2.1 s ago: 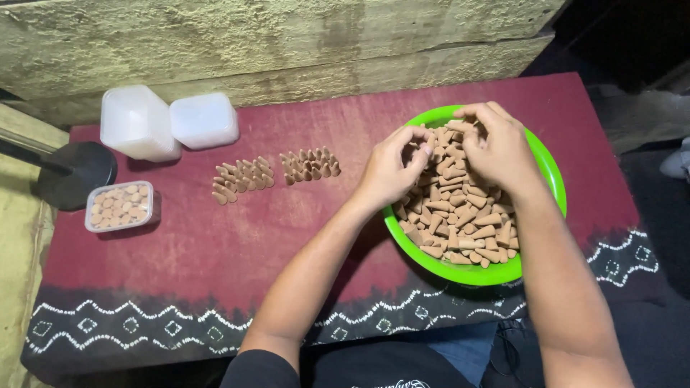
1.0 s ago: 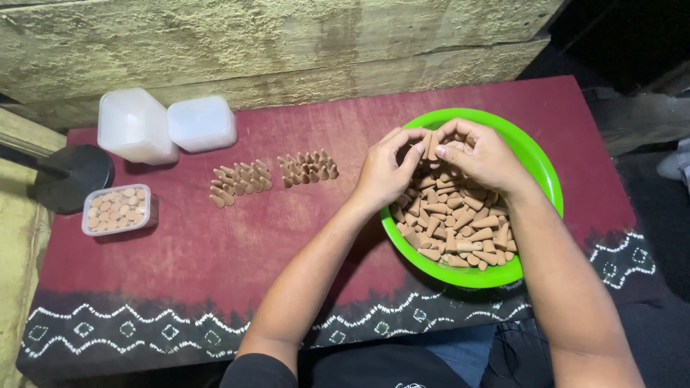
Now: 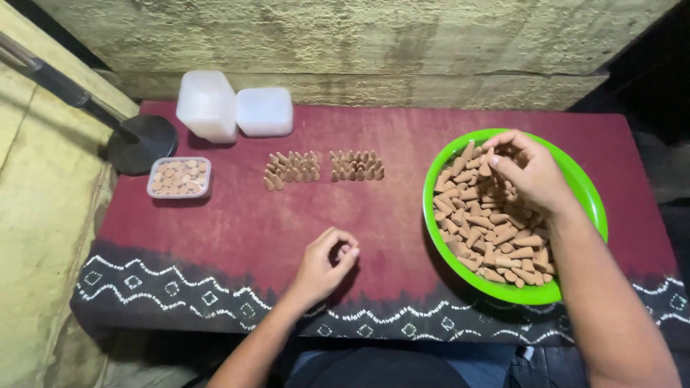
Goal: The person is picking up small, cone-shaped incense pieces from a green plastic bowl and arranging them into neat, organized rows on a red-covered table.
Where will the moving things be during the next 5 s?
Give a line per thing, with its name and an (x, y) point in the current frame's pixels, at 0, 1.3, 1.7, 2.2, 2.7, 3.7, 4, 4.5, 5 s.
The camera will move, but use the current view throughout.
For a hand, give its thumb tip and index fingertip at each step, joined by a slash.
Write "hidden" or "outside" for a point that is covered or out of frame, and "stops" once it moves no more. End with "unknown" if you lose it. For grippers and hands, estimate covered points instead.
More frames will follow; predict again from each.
brown incense cone: (344, 251) (280, 180) (283, 178) (282, 178) (283, 179) (281, 179) (282, 178) (281, 178) (280, 183)
brown incense cone: (486, 164) (296, 176) (295, 180) stops
left hand: (356, 251)/(356, 245) (283, 184)/(277, 182) (284, 185)/(279, 183) (284, 186)/(279, 182) (282, 187)/(278, 181) (281, 188)/(277, 178) (283, 186)/(277, 178) (281, 185)/(277, 179) (274, 175)/(270, 171)
right hand: (494, 156)/(488, 139) (299, 181)/(299, 177) stops

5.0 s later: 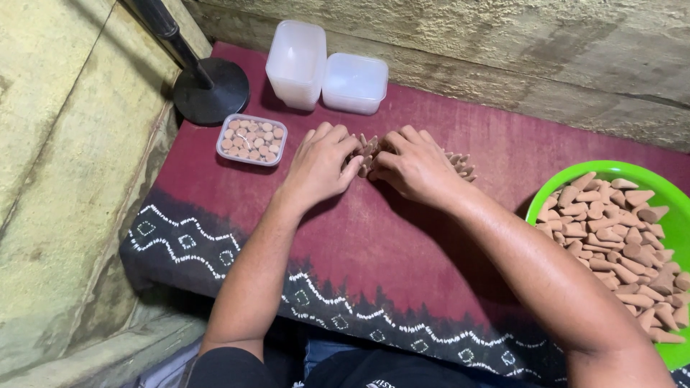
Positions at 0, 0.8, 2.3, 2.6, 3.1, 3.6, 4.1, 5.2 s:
left hand: (359, 160)/(355, 155) (358, 158)/(355, 151) (361, 152)/(351, 155) (352, 152)/(358, 151) (544, 263)/(544, 260) (533, 268)/(538, 272) (531, 265)/(537, 270) (535, 263)/(542, 267)
right hand: (381, 177)/(385, 168) (383, 177)/(389, 166) (386, 166)/(392, 162) (435, 216)/(457, 216) (550, 236)/(559, 206) (654, 300)/(667, 274) (557, 283)/(584, 237) (581, 287)/(617, 243)

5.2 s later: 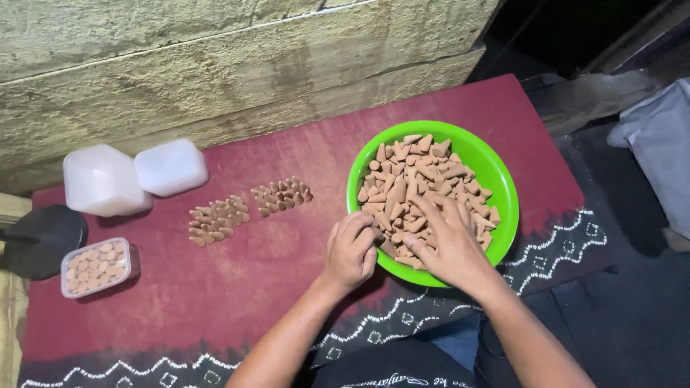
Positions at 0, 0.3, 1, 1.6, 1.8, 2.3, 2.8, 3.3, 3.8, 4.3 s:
left hand: (370, 241)/(379, 240) (370, 241)/(379, 240) (371, 240)/(380, 238) (370, 242)/(382, 240) (368, 241)/(381, 239) (367, 242)/(383, 239) (366, 237)/(361, 203) (366, 237)/(367, 208) (365, 236)/(375, 213) (364, 237)/(370, 207)
right hand: (408, 241)/(412, 195) (439, 194)/(437, 170) (422, 188)/(438, 168) (397, 261)/(393, 203) (403, 251)/(394, 204) (426, 207)/(421, 174) (374, 179)/(378, 159) (400, 225)/(399, 217) (405, 235)/(394, 213) (402, 201)/(394, 182)

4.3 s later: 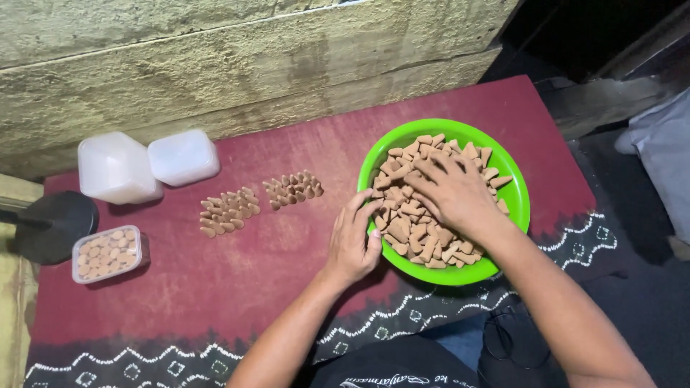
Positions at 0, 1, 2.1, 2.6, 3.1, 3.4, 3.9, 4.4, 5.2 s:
left hand: (376, 232)/(382, 202) (374, 232)/(384, 205) (377, 233)/(387, 208) (456, 271)/(480, 234) (459, 198)/(455, 181) (469, 180)/(473, 148) (458, 225)/(467, 197) (432, 229)/(438, 225) (425, 217)/(432, 211)
right hand: (414, 197)/(406, 178) (422, 179)/(412, 166) (472, 161)/(461, 145) (488, 153)/(486, 139) (499, 153)/(488, 139) (494, 159)/(488, 139) (486, 174)/(484, 139) (465, 203)/(457, 172) (488, 187)/(461, 180)

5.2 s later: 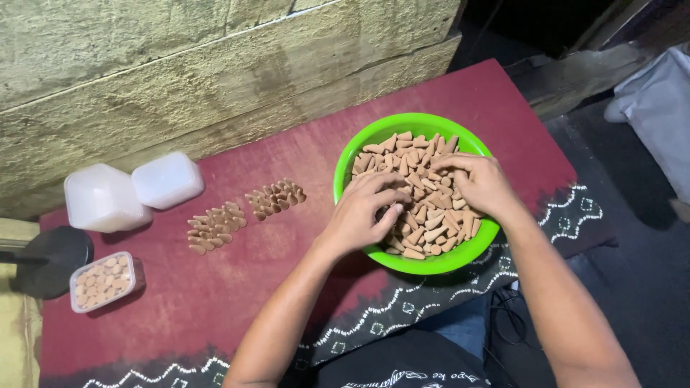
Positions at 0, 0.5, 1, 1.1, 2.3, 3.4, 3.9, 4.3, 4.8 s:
left hand: (399, 209)/(406, 202) (461, 180)/(453, 148) (438, 227)/(439, 208) (425, 240)/(434, 210) (424, 176)/(426, 154) (385, 174)/(396, 153) stops
right hand: (461, 172)/(434, 169) (481, 155)/(470, 131) (484, 154)/(470, 131) (482, 155)/(468, 131) (482, 156)/(470, 131) (431, 192)/(417, 176) (432, 189)/(426, 175) (432, 182)/(417, 175) (425, 187)/(421, 179)

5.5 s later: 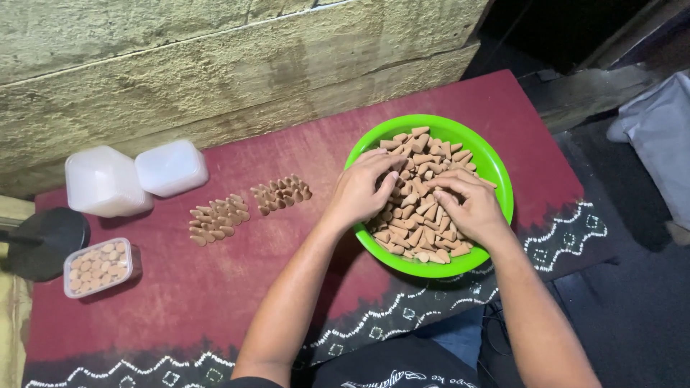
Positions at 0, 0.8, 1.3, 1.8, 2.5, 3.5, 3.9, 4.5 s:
brown incense cone: hidden (449, 221) (470, 179) (448, 170) (472, 161) (489, 164) (485, 161) (479, 163)
left hand: (395, 177)/(403, 159) (396, 181)/(403, 163) (395, 182)/(404, 163) (397, 181)/(406, 164) (397, 183)/(405, 165) (402, 185)/(403, 160) (405, 188)/(403, 159) (460, 248)/(453, 222)
right hand: (436, 193)/(429, 185) (458, 221)/(441, 217) (478, 184)/(476, 163) (447, 169)/(441, 165) (476, 152)/(464, 151) (493, 158)/(477, 154) (491, 151)/(474, 150) (483, 151)/(468, 153)

